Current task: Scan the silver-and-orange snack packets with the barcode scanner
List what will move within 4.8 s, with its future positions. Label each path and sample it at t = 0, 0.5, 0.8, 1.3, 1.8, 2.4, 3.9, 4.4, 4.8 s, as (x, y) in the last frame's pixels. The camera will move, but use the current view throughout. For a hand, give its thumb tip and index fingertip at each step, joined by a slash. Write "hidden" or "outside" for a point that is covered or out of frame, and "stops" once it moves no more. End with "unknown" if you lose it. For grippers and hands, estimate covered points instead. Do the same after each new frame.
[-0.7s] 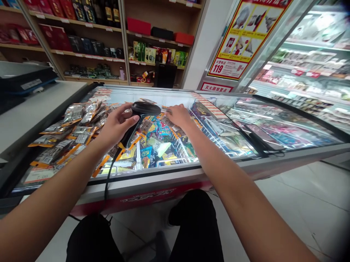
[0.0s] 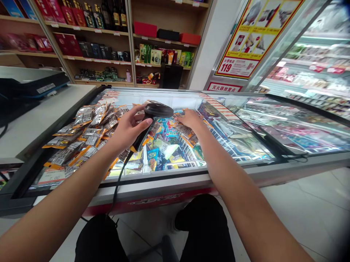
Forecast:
black barcode scanner: (151, 118) (149, 117) (143, 110) (139, 109) (135, 109) (140, 112) (148, 112) (155, 118) (153, 118)
silver-and-orange snack packet: (179, 116) (179, 105) (172, 100) (171, 100) (167, 113) (157, 118) hidden hidden hidden
left hand: (153, 120)/(151, 109) (154, 118)/(150, 107) (142, 108)/(142, 104) (138, 103)/(140, 106) (135, 102)/(132, 103) (142, 106)/(139, 105) (147, 109)/(144, 107) (158, 119)/(152, 113) (158, 120)/(152, 114)
right hand: (175, 118)/(183, 114) (176, 111)/(183, 105) (165, 108)/(172, 106) (164, 108)/(171, 107) (160, 118)/(168, 109) (157, 123)/(161, 122) (163, 110)/(174, 104) (173, 101)/(170, 105) (179, 98)/(169, 100)

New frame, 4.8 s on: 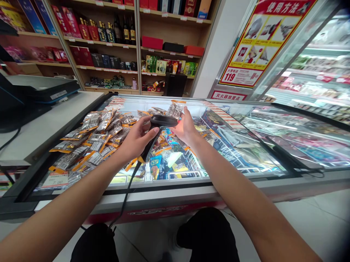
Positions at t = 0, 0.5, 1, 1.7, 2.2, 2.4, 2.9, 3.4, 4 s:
black barcode scanner: (157, 126) (149, 122) (147, 120) (148, 121) (151, 124) (158, 129) (155, 127) (150, 123) (151, 124)
silver-and-orange snack packet: (177, 109) (170, 122) (165, 129) hidden hidden hidden hidden hidden hidden
silver-and-orange snack packet: hidden hidden hidden (177, 130) (181, 119) (180, 115) (177, 119) (161, 133) hidden
left hand: (162, 128)/(156, 121) (153, 119)/(147, 114) (150, 117)/(145, 113) (151, 119)/(146, 114) (155, 123)/(149, 116) (161, 131)/(157, 122) (157, 127)/(154, 120) (152, 121)/(148, 116) (154, 122)/(149, 116)
right hand: (183, 107)/(173, 108) (167, 125)/(170, 117) (163, 130)/(171, 129) (172, 128)/(183, 135) (175, 123)/(179, 118) (174, 118)/(176, 115) (171, 124)/(179, 113) (162, 140)/(156, 135) (186, 134)/(190, 132)

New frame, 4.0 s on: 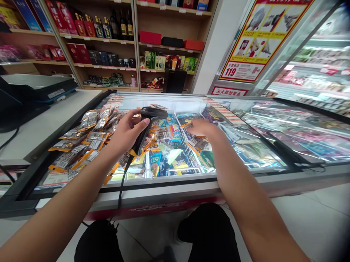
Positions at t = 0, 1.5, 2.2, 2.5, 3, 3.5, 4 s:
black barcode scanner: (149, 121) (147, 119) (148, 120) (148, 120) (148, 121) (155, 125) (161, 133)
silver-and-orange snack packet: (188, 126) (178, 112) (174, 127) (164, 124) hidden hidden hidden
left hand: (152, 119)/(147, 113) (149, 114)/(147, 113) (149, 115)/(146, 112) (151, 116)/(148, 113) (150, 117)/(148, 112) (158, 125)/(155, 116) (163, 139)/(163, 123)
right hand: (186, 130)/(189, 128) (168, 116)/(178, 107) (175, 128)/(175, 129) (165, 129)/(160, 118) unknown

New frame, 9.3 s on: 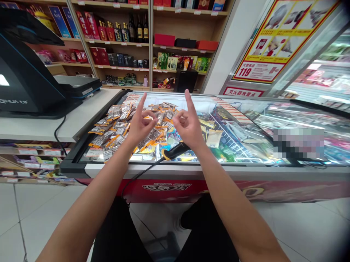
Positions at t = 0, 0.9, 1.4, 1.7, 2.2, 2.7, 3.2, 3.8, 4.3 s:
black barcode scanner: (178, 149) (178, 149) (192, 137) (200, 128) (203, 133) (207, 134) (208, 130) (215, 123) (224, 112)
silver-and-orange snack packet: hidden hidden (156, 133) (150, 120) (169, 108) (176, 116) (188, 132) hidden hidden
left hand: (161, 121)/(153, 103) (129, 107)/(142, 122) (151, 136)/(159, 130) (153, 124)/(152, 123) (171, 116)/(167, 109) (172, 125)/(173, 108) (186, 141)/(188, 121) (168, 129)/(165, 127) (171, 132)/(165, 127)
right hand: (172, 119)/(178, 98) (184, 118)/(181, 132) (183, 143)/(186, 135) (195, 135)/(205, 129) (200, 134)/(196, 135) (204, 135)/(199, 139) (202, 130)/(198, 129) (213, 120)/(210, 125) (226, 110)/(218, 114)

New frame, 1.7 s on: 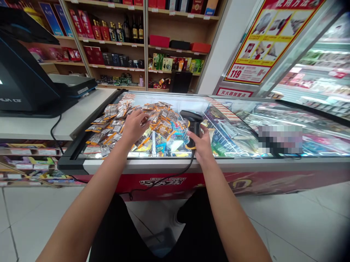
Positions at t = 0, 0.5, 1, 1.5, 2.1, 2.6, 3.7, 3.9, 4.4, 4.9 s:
black barcode scanner: (192, 125) (195, 129) (198, 130) (198, 126) (206, 121) (214, 111) (193, 125) (194, 125) stops
silver-and-orange snack packet: (147, 119) (164, 106) (170, 115) (182, 130) hidden hidden hidden hidden hidden hidden
silver-and-orange snack packet: hidden hidden hidden hidden (165, 124) (165, 126) (156, 112) (158, 113) (177, 120) (183, 126)
left hand: (149, 122)/(148, 121) (166, 114)/(162, 108) (167, 123)/(168, 107) (181, 137)/(182, 119) (164, 126)/(161, 125) (166, 130)/(161, 125) (163, 111)/(156, 118) (163, 112)/(158, 117) (178, 125)/(179, 124) (178, 132)/(184, 124)
right hand: (188, 131)/(197, 126) (192, 130)/(189, 132) (196, 131)/(191, 135) (194, 127)/(191, 126) (205, 119)/(202, 123) (216, 109)/(209, 113) (194, 124)/(191, 130) (194, 124)/(190, 130) (191, 127)/(187, 126) (191, 128)/(188, 124)

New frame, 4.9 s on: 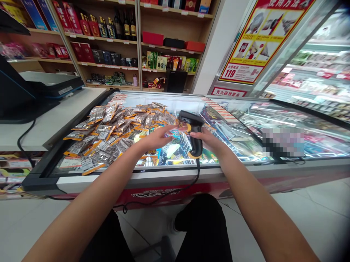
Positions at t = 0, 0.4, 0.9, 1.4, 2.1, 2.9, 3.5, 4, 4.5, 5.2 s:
black barcode scanner: (194, 128) (209, 121) (191, 129) (197, 120) (195, 123) (204, 120) (194, 127) (197, 128) (196, 133) (195, 135)
silver-and-orange snack packet: hidden hidden (177, 131) (172, 126) (161, 117) hidden hidden hidden hidden hidden
silver-and-orange snack packet: hidden hidden hidden hidden hidden hidden (158, 122) (166, 123) (166, 130) (166, 133)
left hand: (173, 137)/(180, 128) (165, 127)/(172, 123) (167, 132)/(170, 132) (172, 135)/(168, 129) (165, 126)/(161, 119) (150, 131)/(148, 131) (158, 126)/(156, 120) (154, 124)/(160, 125) (155, 127)/(163, 129) (155, 131)/(163, 131)
right hand: (188, 134)/(184, 129) (202, 123)/(205, 122) (186, 132)/(182, 132) (194, 123)/(190, 123) (194, 124)/(189, 128) (203, 119)/(205, 123) (194, 128)/(189, 132) (198, 128)/(190, 133) (197, 135)/(192, 139) (195, 138)/(191, 140)

